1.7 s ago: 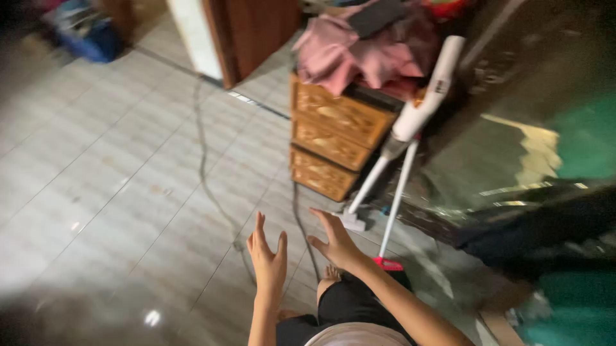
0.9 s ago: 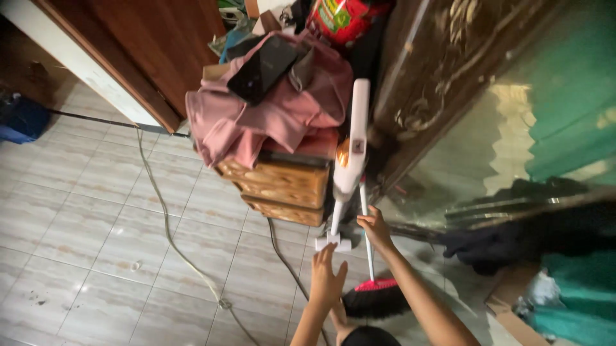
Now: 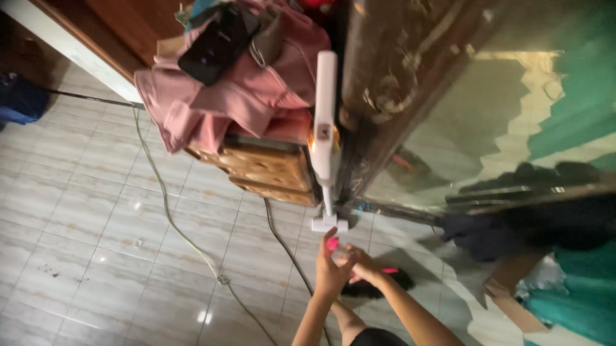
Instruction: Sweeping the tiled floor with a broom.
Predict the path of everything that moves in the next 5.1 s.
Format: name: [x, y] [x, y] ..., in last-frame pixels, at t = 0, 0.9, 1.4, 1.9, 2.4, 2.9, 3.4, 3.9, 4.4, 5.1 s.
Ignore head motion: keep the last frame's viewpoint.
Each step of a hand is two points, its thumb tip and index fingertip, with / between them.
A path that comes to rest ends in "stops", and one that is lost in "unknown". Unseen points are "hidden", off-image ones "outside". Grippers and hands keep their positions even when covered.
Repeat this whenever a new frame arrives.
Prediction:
broom with white handle and pink head: [358, 267] outside [554, 324] [583, 338] outside [553, 338] outside [497, 329] outside outside
left hand: [355, 255]/[334, 229] outside outside outside outside outside outside outside outside outside
right hand: [339, 257]/[343, 245] outside [514, 339]/[514, 332] outside/[540, 344] outside [519, 342]/[514, 331] outside [490, 330]/[487, 325] outside outside

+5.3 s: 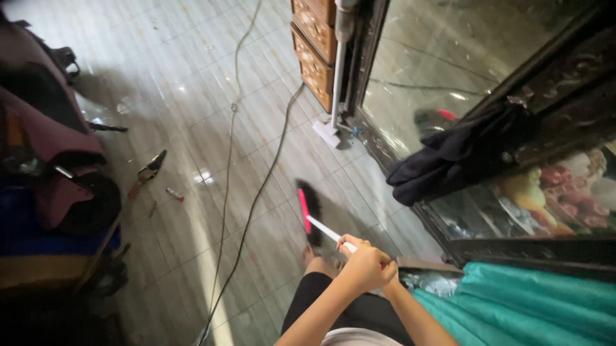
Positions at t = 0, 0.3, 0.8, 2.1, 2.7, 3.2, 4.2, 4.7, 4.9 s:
broom with white handle and pink head: [325, 231] [340, 219] [335, 198] [243, 314] [211, 281] outside outside outside outside
left hand: [393, 269]/[387, 267] [422, 290]/[408, 291] [366, 230]/[356, 230] [219, 224]/[230, 231] [230, 282]/[244, 285] outside outside outside outside
right hand: [339, 248]/[341, 247] [357, 244]/[359, 242] [331, 211]/[340, 213] [245, 282]/[252, 279] [237, 285]/[245, 288] outside outside outside outside

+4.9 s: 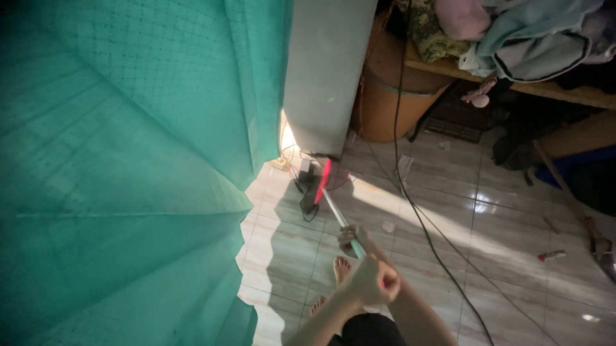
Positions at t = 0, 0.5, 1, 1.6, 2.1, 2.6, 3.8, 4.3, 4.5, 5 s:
broom with white handle and pink head: [336, 211] [350, 211] [352, 230] [349, 217] [335, 211] [367, 251] [437, 229] [422, 181] [438, 182] [430, 203]
left hand: [396, 283]/[385, 286] [424, 313]/[404, 320] [395, 278]/[379, 289] [377, 249]/[364, 265] [358, 227]/[343, 238] outside [495, 274]/[479, 275] [493, 249]/[487, 252] [486, 247]/[467, 242] [524, 295]/[499, 293]
right hand: [385, 266]/[384, 270] [366, 254]/[364, 260] [353, 246]/[350, 252] [345, 233]/[345, 240] [335, 225]/[336, 228] [373, 275]/[371, 275] [432, 226]/[425, 225] [435, 205]/[427, 203] [452, 221]/[445, 201] [440, 241]/[431, 241]

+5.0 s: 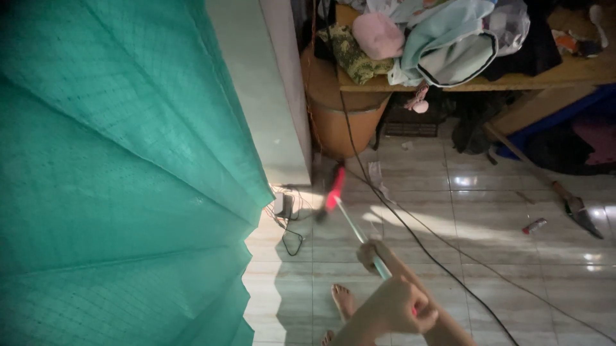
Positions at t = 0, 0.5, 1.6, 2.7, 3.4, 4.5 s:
broom with white handle and pink head: [352, 225] [396, 264] [408, 319] outside [384, 218] [386, 174]
left hand: [433, 313]/[412, 315] [412, 315]/[394, 318] outside outside [424, 274]/[407, 278] [385, 182]/[371, 174]
right hand: [378, 255]/[371, 256] [388, 287]/[386, 294] [381, 312]/[379, 315] [393, 341]/[385, 339] [378, 251]/[375, 237] [368, 195]/[365, 193]

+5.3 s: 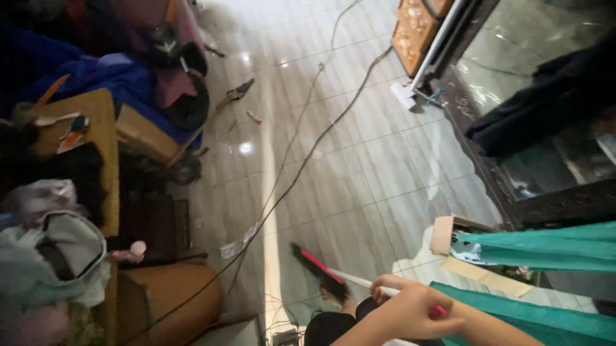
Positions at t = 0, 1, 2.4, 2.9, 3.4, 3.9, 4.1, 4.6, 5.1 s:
broom with white handle and pink head: [350, 279] [440, 282] [461, 278] [416, 224] [482, 209] [440, 163] [432, 130] [518, 107] [479, 90]
left hand: [458, 328]/[436, 321] [451, 331]/[433, 341] [463, 306]/[441, 299] [435, 285]/[420, 275] [478, 240]/[456, 231] [479, 192]/[468, 196] [500, 162]/[494, 168] [565, 114]/[545, 121] [500, 90]/[492, 99]
right hand: [387, 302]/[373, 295] [405, 284]/[405, 292] [427, 272]/[429, 280] [399, 239]/[405, 247] [447, 220]/[448, 226] [430, 184]/[435, 187] [435, 153]/[444, 155] [490, 141]/[499, 144] [459, 118]/[462, 118]

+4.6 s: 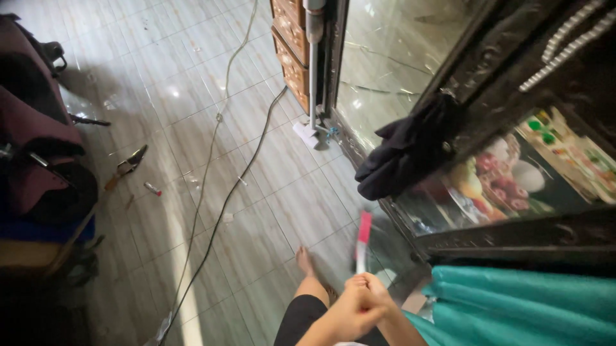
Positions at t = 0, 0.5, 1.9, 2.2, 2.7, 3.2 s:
broom with white handle and pink head: [361, 256] [336, 210] [198, 172] [183, 217] [217, 188] [164, 199]
left hand: [380, 314]/[365, 319] [341, 235]/[337, 243] [268, 154]/[268, 169] [222, 154]/[232, 166] [230, 133]/[236, 139] [205, 143]/[211, 156]
right hand: [353, 273]/[361, 280] [331, 228]/[332, 232] [234, 180]/[236, 174] [219, 207]/[218, 206] [233, 179]/[237, 178] [204, 193]/[206, 190]

